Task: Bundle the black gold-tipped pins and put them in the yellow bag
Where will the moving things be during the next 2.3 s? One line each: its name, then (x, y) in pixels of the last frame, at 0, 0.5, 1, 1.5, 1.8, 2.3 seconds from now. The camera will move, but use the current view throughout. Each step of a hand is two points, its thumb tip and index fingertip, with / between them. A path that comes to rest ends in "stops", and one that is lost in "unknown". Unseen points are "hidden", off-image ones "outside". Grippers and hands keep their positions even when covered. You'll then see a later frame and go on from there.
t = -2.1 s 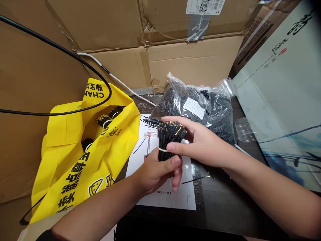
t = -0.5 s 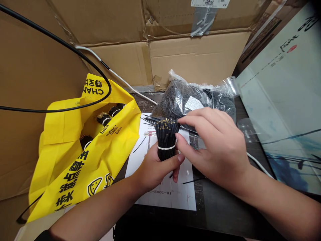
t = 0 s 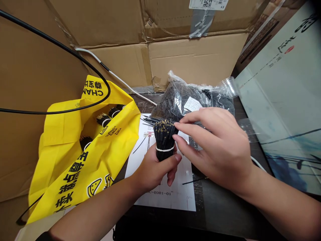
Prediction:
left hand: (183, 155)/(175, 159) (188, 154)/(175, 157) (183, 149)/(174, 143) (179, 147)/(170, 138) (175, 148)/(169, 135) (175, 155)/(171, 140)
right hand: (179, 136)/(179, 133) (172, 145)/(173, 134) (173, 144)/(171, 131) (173, 141)/(171, 134) (167, 150)/(171, 130) (174, 156)/(173, 150)

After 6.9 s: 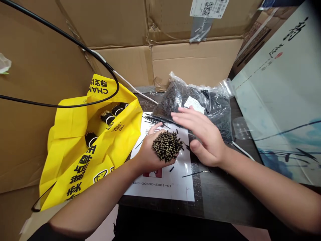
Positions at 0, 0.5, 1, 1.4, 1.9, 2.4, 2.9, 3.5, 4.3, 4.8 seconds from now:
banded bundle of black gold-tipped pins: (167, 146) (173, 155) (176, 154) (175, 154) (176, 154) (177, 152) (177, 149) (185, 146) (179, 147) (179, 143)
left hand: (178, 157)/(172, 142) (187, 162)/(185, 167) (188, 160)/(186, 160) (187, 160)/(186, 161) (189, 160)/(186, 161) (192, 163)/(188, 161) (188, 160)/(183, 139) (191, 160)/(187, 131) (169, 130)/(177, 149) (168, 135)/(175, 148)
right hand: (192, 143)/(174, 117) (191, 158)/(191, 140) (186, 151)/(189, 141) (185, 150)/(186, 141) (185, 148)/(184, 139) (184, 150)/(183, 139) (183, 149)/(182, 136) (183, 151)/(181, 125) (180, 144)/(177, 139) (177, 132)/(176, 131)

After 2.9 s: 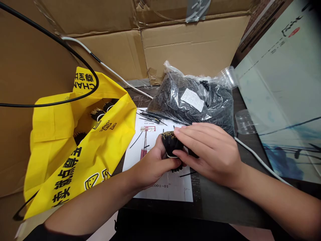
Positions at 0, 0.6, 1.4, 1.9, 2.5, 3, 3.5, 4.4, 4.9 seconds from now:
banded bundle of black gold-tipped pins: (172, 149) (180, 145) (174, 146) (175, 141) (170, 157) (172, 145) (162, 139) (146, 128) (152, 129)
left hand: (184, 161)/(179, 137) (188, 161)/(183, 128) (162, 129)/(172, 149) (161, 134)/(170, 148) (179, 161)/(182, 159) (178, 159)/(174, 151) (174, 151)/(168, 141) (164, 139)/(162, 137) (170, 142)/(166, 133)
right hand: (179, 150)/(176, 135) (178, 152)/(175, 123) (173, 146)/(170, 139) (170, 132)/(170, 130) (157, 155)/(165, 153) (162, 139)/(169, 141) (151, 147)/(156, 141) (222, 163)/(218, 158) (226, 163)/(223, 166)

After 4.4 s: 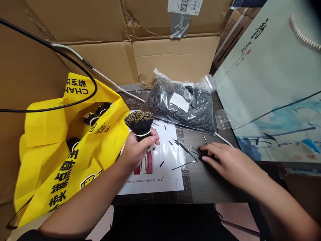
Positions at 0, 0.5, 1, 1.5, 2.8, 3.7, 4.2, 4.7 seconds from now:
banded bundle of black gold-tipped pins: (140, 129) (145, 130) (154, 135) (147, 130) (143, 138) stops
single black gold-tipped pin: (206, 142) (206, 142) (199, 141) (191, 139) (200, 138) (190, 146) stops
left hand: (157, 137)/(154, 135) (162, 139)/(158, 132) (164, 145)/(165, 137) (158, 138)/(155, 126) (171, 142)/(172, 149) (187, 150)/(188, 148) stops
right hand: (206, 155)/(203, 151) (209, 155)/(207, 158) (203, 150)/(196, 153) (200, 141)/(191, 138) (199, 138)/(198, 142) (195, 149)/(191, 146) (195, 149)/(191, 147) (193, 150)/(192, 150)

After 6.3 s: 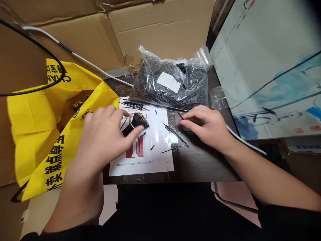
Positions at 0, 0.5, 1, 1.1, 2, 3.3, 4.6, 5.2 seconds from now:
banded bundle of black gold-tipped pins: (135, 124) (138, 118) (166, 126) (165, 126) (163, 132) (164, 131) (162, 130) (160, 129)
single black gold-tipped pin: (184, 118) (188, 113) (190, 105) (195, 100) (199, 105) (180, 120) (171, 122) hidden
left hand: (143, 129)/(129, 120) (146, 126)/(134, 123) (175, 139)/(169, 133) (174, 141)/(168, 132) (176, 150)/(167, 149) (175, 146)/(168, 138) (173, 145)/(166, 137) (171, 142)/(167, 133)
right hand: (182, 122)/(183, 122) (187, 112)/(191, 114) (185, 102)/(190, 107) (189, 100)/(194, 104) (193, 103)/(198, 106) (181, 117)/(183, 118) (176, 126)/(169, 126) (174, 131)/(168, 125)

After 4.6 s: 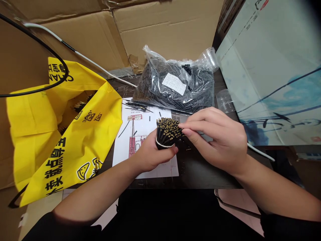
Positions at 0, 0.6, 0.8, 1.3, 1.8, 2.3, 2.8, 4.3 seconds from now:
banded bundle of black gold-tipped pins: (167, 134) (166, 133) (165, 132) (144, 116) (139, 121) (131, 129) stops
single black gold-tipped pin: hidden hidden hidden (178, 135) (178, 135) (178, 135) (160, 124) (169, 133)
left hand: (180, 150)/(171, 142) (177, 147)/(173, 137) (177, 145)/(172, 135) (152, 127)/(150, 116) (145, 129)/(139, 118) (155, 127)/(159, 122) (161, 125)/(161, 132) (172, 135)/(173, 136)
right hand: (186, 131)/(179, 131) (183, 136)/(177, 130) (183, 137)/(178, 122) (191, 119)/(188, 114) (190, 137)/(191, 136) (187, 129)/(189, 132) (174, 130)/(170, 128) (176, 130)/(177, 130)

